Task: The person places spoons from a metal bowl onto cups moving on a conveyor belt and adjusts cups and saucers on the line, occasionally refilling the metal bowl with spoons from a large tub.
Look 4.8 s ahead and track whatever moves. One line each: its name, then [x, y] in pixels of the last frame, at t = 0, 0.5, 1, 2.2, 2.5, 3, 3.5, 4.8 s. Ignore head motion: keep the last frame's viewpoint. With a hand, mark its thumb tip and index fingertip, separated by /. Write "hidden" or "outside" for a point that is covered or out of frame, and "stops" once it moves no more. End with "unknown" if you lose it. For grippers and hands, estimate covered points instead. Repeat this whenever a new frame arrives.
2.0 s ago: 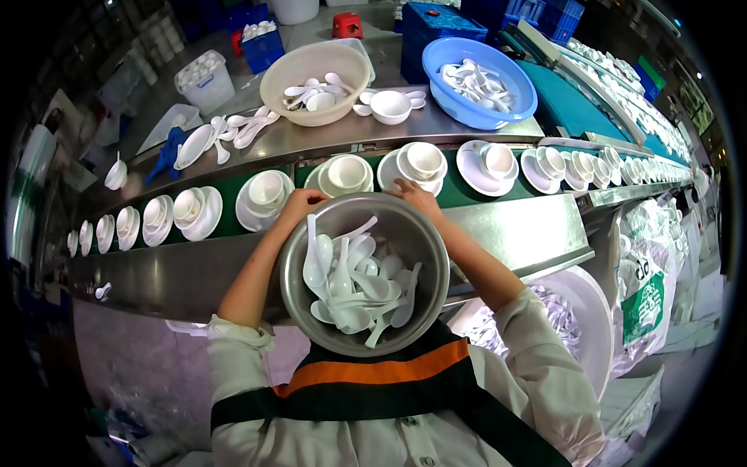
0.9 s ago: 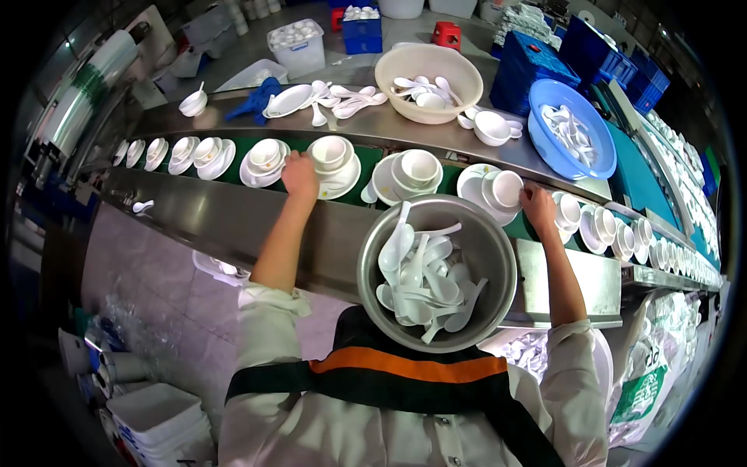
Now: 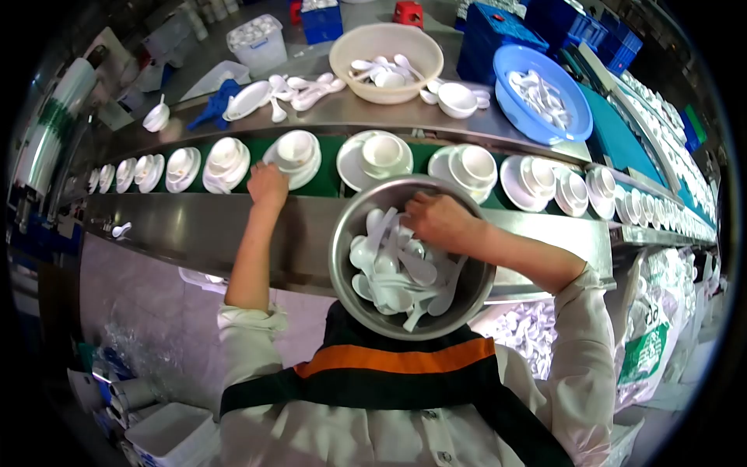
white spoon: hidden [388, 251] [255, 159] hidden hidden hidden hidden hidden
white spoon: hidden hidden hidden [409, 216] [469, 171] hidden hidden hidden
left hand: [287, 170]/[278, 169] [372, 260]/[370, 250] [259, 164]/[259, 175] [239, 173]/[242, 182] [323, 182]/[325, 175] [360, 218]/[364, 214] [262, 170]/[261, 171] [359, 160]/[349, 156]
right hand: [422, 233]/[408, 221] [437, 248]/[421, 225] [446, 219]/[437, 214] [428, 216]/[425, 212] [471, 179]/[475, 178] [425, 258]/[430, 246] [448, 162]/[442, 159] [464, 186]/[475, 187]

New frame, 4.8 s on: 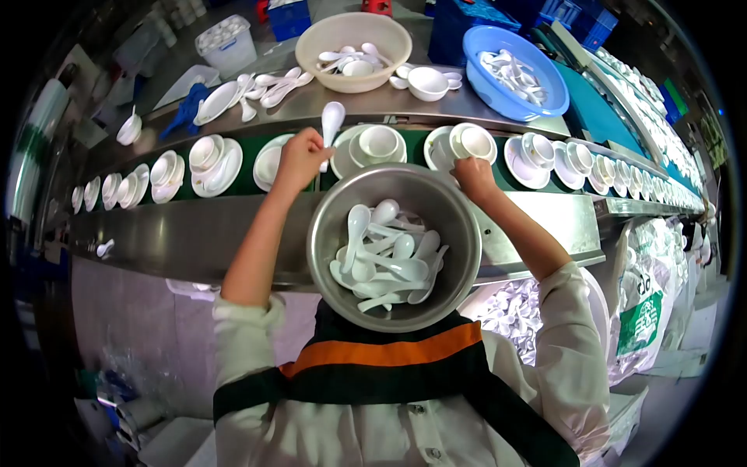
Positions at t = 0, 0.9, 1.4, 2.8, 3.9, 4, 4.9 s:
left hand: [333, 154]/[321, 151] [377, 259]/[374, 244] [387, 220]/[386, 218] [337, 150]/[322, 159] [407, 212]/[400, 205] [408, 216]/[401, 209] [375, 258]/[379, 240]
right hand: [450, 172]/[462, 171] [460, 183]/[456, 169] [444, 191]/[438, 173] [409, 213]/[416, 209] [482, 183]/[480, 180] [482, 177]/[486, 173] [480, 184]/[486, 173]

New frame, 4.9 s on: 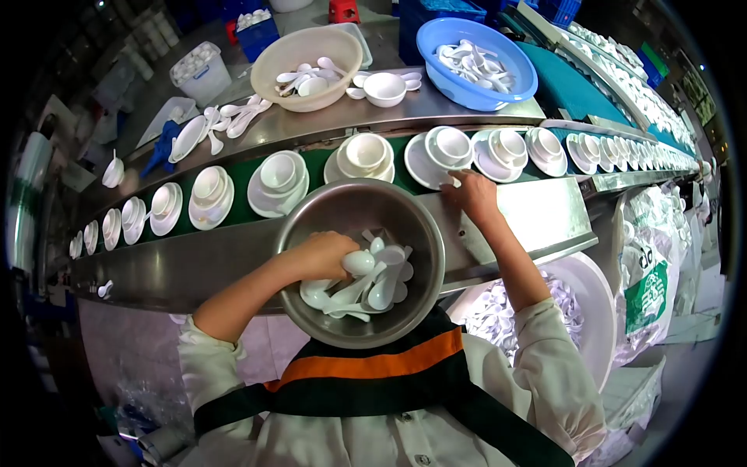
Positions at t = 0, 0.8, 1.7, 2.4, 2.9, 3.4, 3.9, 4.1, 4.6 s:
bunch of white spoons: [357, 263] [352, 224] [394, 168] [404, 148] [398, 135] hidden hidden hidden hidden
white spoon: hidden hidden hidden hidden hidden [456, 147] [465, 171] hidden hidden
white spoon: hidden hidden hidden hidden hidden hidden [380, 257] [386, 235] [396, 250]
left hand: [345, 278]/[349, 260] [367, 206]/[359, 205] [400, 141]/[404, 150] [412, 129]/[415, 136] [422, 129]/[420, 144] [420, 140]/[408, 147] [372, 265]/[370, 250] [377, 248]/[375, 233] [383, 259]/[384, 244]
right hand: [450, 187]/[455, 174] [450, 177]/[457, 177] [441, 171]/[444, 164] [461, 170]/[459, 171] [476, 175]/[474, 174] [481, 168]/[479, 168] [465, 180]/[469, 168] [429, 223]/[426, 191] [436, 239]/[428, 210]

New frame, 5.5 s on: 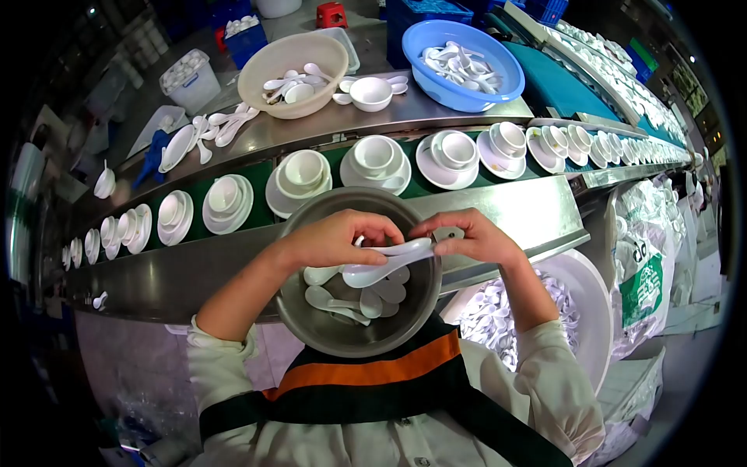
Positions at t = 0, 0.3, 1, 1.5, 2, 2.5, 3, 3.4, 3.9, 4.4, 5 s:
white spoon: [383, 266] [369, 241] [369, 214] [406, 171] [429, 181] hidden hidden hidden hidden hidden hidden
white spoon: [399, 248] [422, 178] hidden hidden hidden hidden hidden hidden hidden hidden hidden
bunch of white spoons: hidden hidden hidden hidden [339, 269] [385, 183] [377, 163] [375, 154] [417, 161] [430, 176] hidden
left hand: [387, 264]/[399, 249] [365, 242]/[376, 224] [364, 166]/[373, 177] [383, 138]/[397, 142] [332, 283]/[332, 270] [404, 183]/[392, 172] [392, 151]/[382, 162] [396, 144]/[388, 158] [415, 138]/[431, 147] [391, 262]/[398, 241] [382, 240]/[381, 233]
right hand: [432, 248]/[419, 234] [444, 191]/[444, 181] [449, 182]/[449, 177] [428, 186]/[420, 171] [436, 184]/[432, 172] [398, 206]/[392, 198] [433, 171]/[444, 178] [446, 169]/[441, 166] [431, 171]/[416, 164] [442, 174]/[439, 177] [404, 250]/[397, 216]

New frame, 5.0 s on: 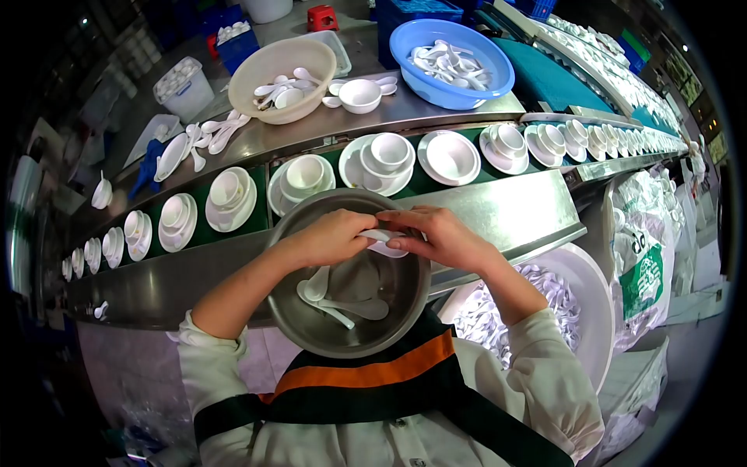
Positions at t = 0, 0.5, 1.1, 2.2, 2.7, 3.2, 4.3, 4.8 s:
metal bowl: [349, 274] [349, 274] [349, 274] [349, 274] [349, 274] [349, 274] [447, 310] [503, 336]
white spoon: [383, 242] [361, 192] [413, 173] hidden hidden hidden hidden hidden
white spoon: hidden hidden hidden [330, 209] [348, 170] [373, 162] hidden hidden
left hand: [371, 241]/[371, 234] [356, 210]/[361, 204] [369, 196]/[358, 178] [332, 227]/[331, 229] [360, 138]/[371, 152] [377, 146]/[375, 164] [375, 304]/[387, 290] [484, 319]/[497, 296]
right hand: [393, 250]/[384, 216] [456, 155]/[455, 153] [440, 172]/[435, 167] [409, 195]/[408, 187] [405, 166]/[394, 165] [457, 174]/[464, 168] [598, 457]/outside [564, 397]/[566, 393]

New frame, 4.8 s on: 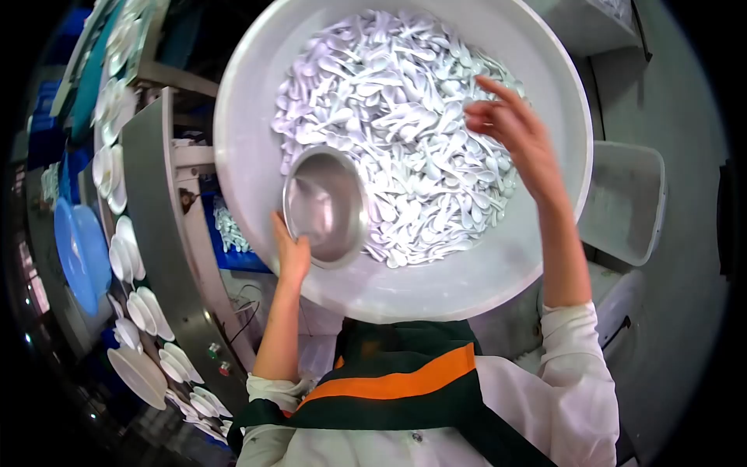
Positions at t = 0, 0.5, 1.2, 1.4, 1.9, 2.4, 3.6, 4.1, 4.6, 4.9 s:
metal bowl: [324, 207] [382, 163] [393, 185] [420, 176] [208, 346] [251, 463] outside stops
white spoon: hidden hidden hidden hidden [181, 318] [181, 318] [240, 389] [229, 389] hidden hidden
white spoon: hidden hidden hidden hidden hidden hidden hidden [188, 437] [192, 416] hidden
left hand: [295, 235]/[267, 210] [367, 169]/[345, 145] [365, 208]/[369, 194] [380, 205]/[381, 190] [229, 385]/[222, 365] outside outside [224, 445]/[220, 443] outside/[220, 462] outside/[227, 465]
right hand: [480, 118]/[479, 99] [463, 125]/[485, 110] [403, 201]/[401, 176] [451, 204]/[444, 165] [307, 117]/[301, 104] [209, 425]/[205, 429] [208, 453]/[211, 446] [180, 437]/[178, 433] [191, 418]/[183, 411] [215, 463]/[211, 463]

